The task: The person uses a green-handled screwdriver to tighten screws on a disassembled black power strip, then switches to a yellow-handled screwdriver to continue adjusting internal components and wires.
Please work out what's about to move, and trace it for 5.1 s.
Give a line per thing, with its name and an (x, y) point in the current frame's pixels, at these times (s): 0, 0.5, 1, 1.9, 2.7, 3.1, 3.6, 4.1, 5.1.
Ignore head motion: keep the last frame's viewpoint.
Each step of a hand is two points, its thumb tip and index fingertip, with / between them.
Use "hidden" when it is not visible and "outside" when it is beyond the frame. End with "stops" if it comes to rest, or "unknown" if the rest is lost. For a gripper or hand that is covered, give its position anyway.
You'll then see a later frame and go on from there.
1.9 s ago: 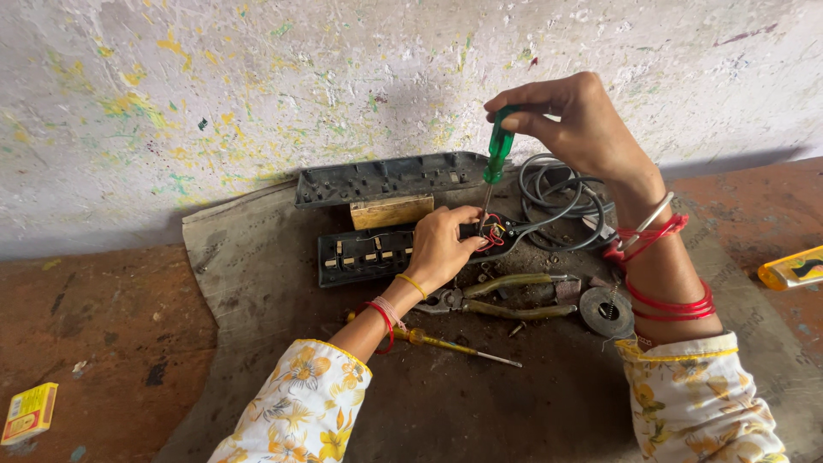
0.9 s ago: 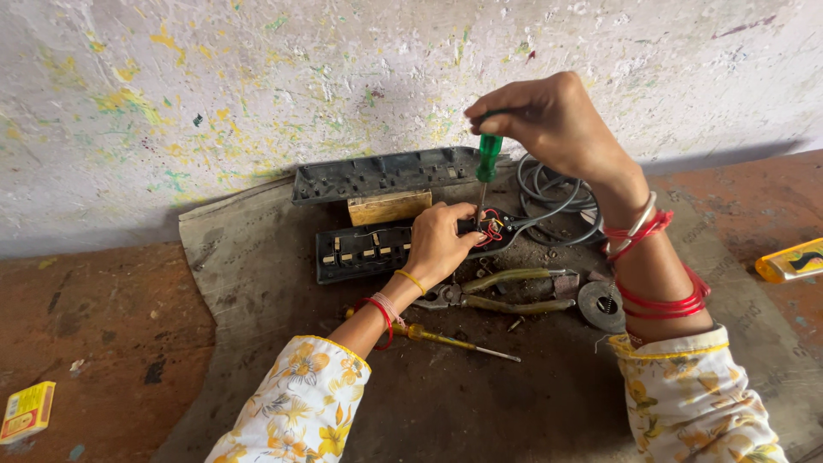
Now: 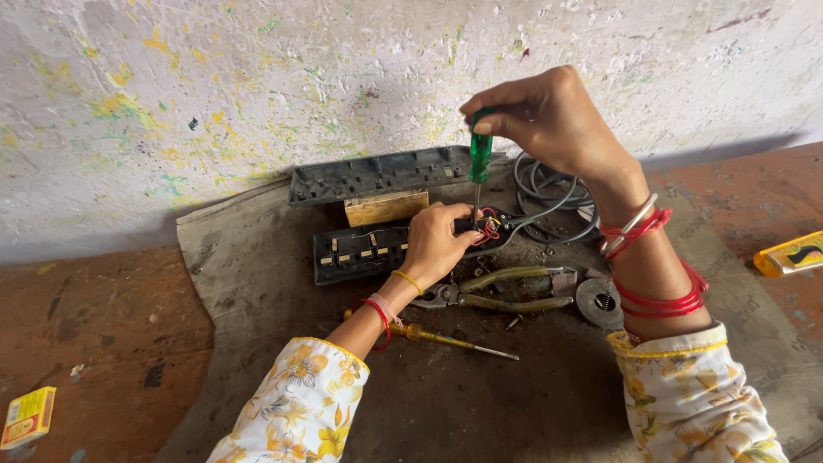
left hand: (478, 237)/(477, 215) (479, 238)/(476, 211) (478, 238)/(473, 209) (482, 207)/(482, 188) (481, 202)/(483, 190) (482, 205)/(481, 191) (481, 207)/(480, 198) (483, 241)/(485, 210) (484, 236)/(473, 206)
right hand: (479, 124)/(468, 106) (487, 116)/(466, 101) (488, 122)/(472, 109) (482, 119)/(467, 101) (492, 117)/(485, 97) (504, 119)/(489, 101) (488, 124)/(471, 108) (494, 130)/(468, 111) (483, 123)/(472, 109)

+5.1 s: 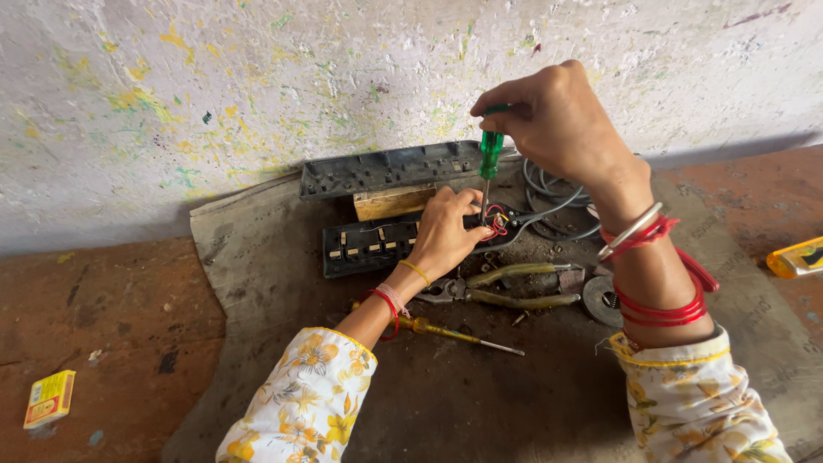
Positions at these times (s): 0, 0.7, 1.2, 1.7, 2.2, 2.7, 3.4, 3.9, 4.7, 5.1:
green-handled screwdriver: (490, 159) (509, 154) (493, 154) (490, 161) (490, 161) (489, 161) (499, 147) (520, 137) (545, 138) (545, 138)
left hand: (491, 233)/(480, 203) (487, 233)/(484, 200) (471, 220)/(482, 203) (474, 225)/(484, 205) (483, 232)/(486, 205) (483, 232)/(487, 206) (462, 225)/(470, 190) (452, 217)/(463, 189) (472, 241)/(474, 214) (472, 242)/(474, 215)
right hand: (490, 120)/(480, 105) (507, 105)/(489, 89) (498, 111)/(481, 92) (490, 120)/(469, 114) (496, 129)/(471, 108) (492, 130)/(473, 109) (503, 124)/(489, 93) (529, 99)/(523, 70) (559, 98)/(557, 76) (558, 100)/(555, 78)

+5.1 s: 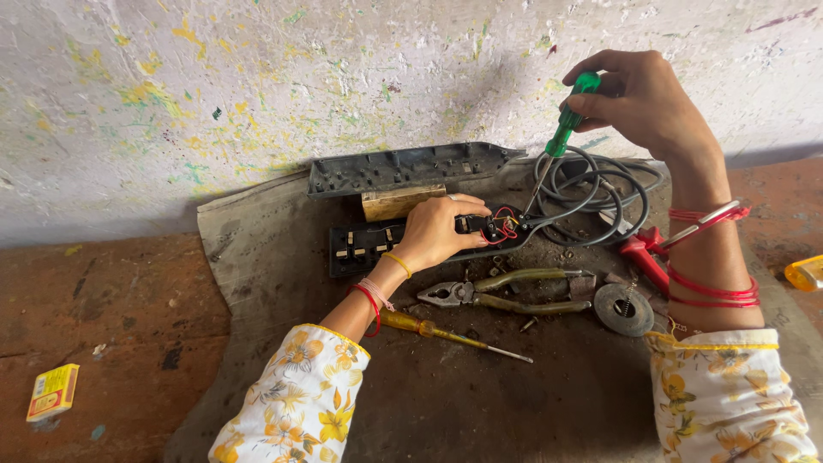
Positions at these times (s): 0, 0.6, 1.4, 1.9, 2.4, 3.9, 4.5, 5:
green-handled screwdriver: (559, 140) (555, 141) (544, 146) (542, 147) (546, 149) (548, 148) (535, 150) (544, 146)
right hand: (574, 102)/(571, 81) (571, 103)/(567, 81) (561, 102)/(551, 82) (541, 109)/(559, 92) (569, 100)/(542, 82) (561, 104)/(550, 87) (545, 111)/(532, 91) (540, 96)/(564, 86)

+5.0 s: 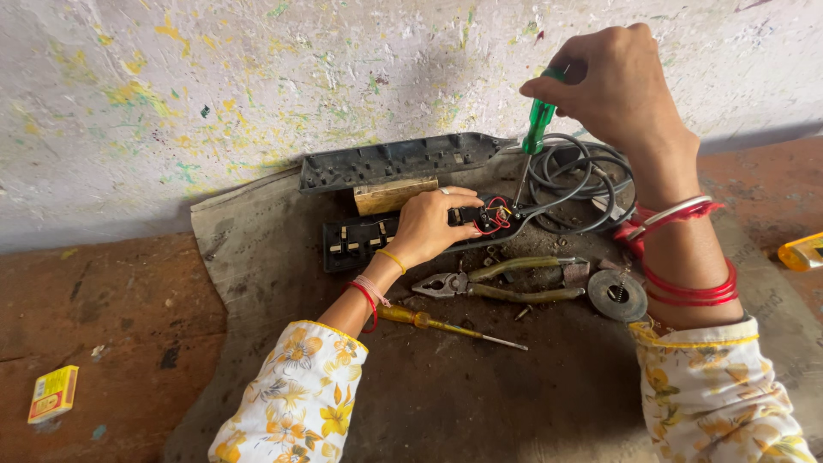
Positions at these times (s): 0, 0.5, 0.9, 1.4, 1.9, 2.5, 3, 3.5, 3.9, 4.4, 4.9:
green-handled screwdriver: (535, 135) (544, 129) (548, 136) (544, 134) (545, 134) (547, 133) (545, 135) (542, 140) (548, 144) (539, 141) (555, 144)
right hand: (530, 83)/(553, 73) (566, 86)/(552, 57) (565, 93)/(550, 67) (562, 92)/(548, 68) (563, 93)/(548, 66) (567, 95)/(550, 69) (566, 98)/(547, 72) (569, 104)/(545, 75) (568, 98)/(552, 78) (549, 98)/(527, 82) (572, 100)/(579, 85)

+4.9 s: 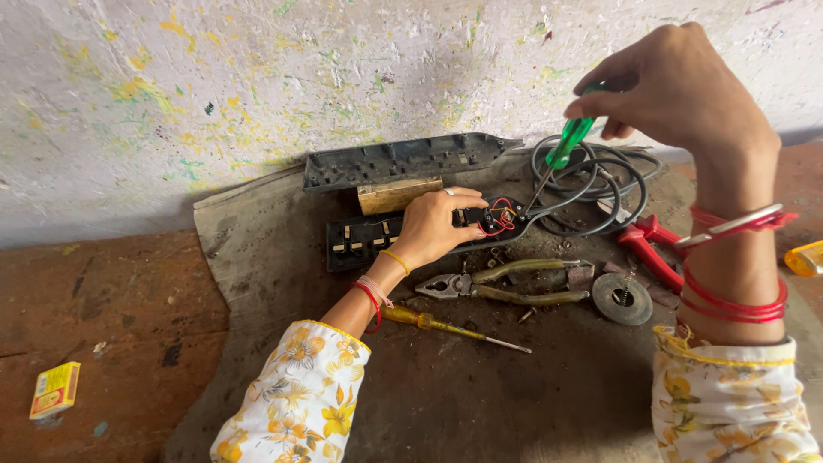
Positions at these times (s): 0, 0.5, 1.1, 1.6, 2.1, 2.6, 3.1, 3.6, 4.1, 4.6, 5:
green-handled screwdriver: (563, 149) (538, 150) (541, 167) (535, 158) (525, 163) (527, 162) (522, 160) (513, 161) (499, 152) (564, 186) (538, 221)
left hand: (478, 235)/(481, 210) (540, 203)/(539, 183) (533, 192)/(537, 189) (529, 188)/(534, 192) (527, 192)/(534, 197) (527, 192)/(532, 198) (525, 193)/(530, 199) (523, 196)/(528, 202) (400, 185)/(388, 152) (463, 278)/(459, 263) (481, 348)/(497, 327)
right hand: (582, 105)/(589, 91) (540, 109)/(520, 94) (535, 141)/(513, 127) (520, 132)/(506, 105) (510, 147)/(502, 112) (494, 143)/(487, 118) (497, 137)/(488, 109) (500, 160)/(481, 128) (493, 131)/(498, 109) (533, 164)/(523, 139) (512, 227)/(498, 189)

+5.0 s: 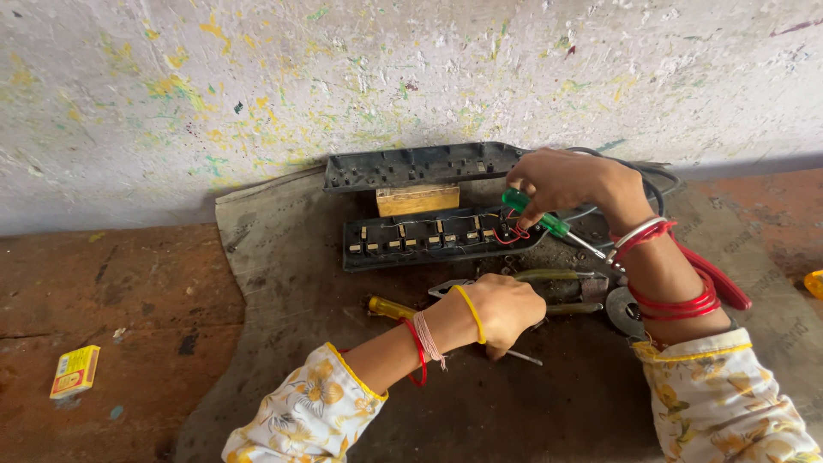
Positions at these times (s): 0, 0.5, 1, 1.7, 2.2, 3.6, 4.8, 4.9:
green-handled screwdriver: (553, 225) (531, 240) stops
yellow-handled screwdriver: (444, 325) (433, 259) (437, 176) (525, 96) (526, 102) (529, 122) (508, 251) (510, 251)
black power strip base with wiring and cord: (435, 239) (435, 239) (435, 239) (435, 239) (435, 239) (438, 235) (448, 213) (448, 212)
left hand: (489, 348)/(506, 329) (475, 242)/(476, 233) (394, 128)/(394, 129) (411, 191)/(399, 145) (418, 192)/(390, 139) (430, 262)/(427, 224) (426, 246)/(420, 193) (426, 245)/(417, 195)
right hand: (527, 231)/(514, 192) (529, 170)/(518, 163) (447, 185)/(435, 154) (518, 101)/(507, 105) (513, 112)/(511, 117) (516, 123)/(515, 127) (483, 224)/(484, 219) (487, 226)/(486, 221)

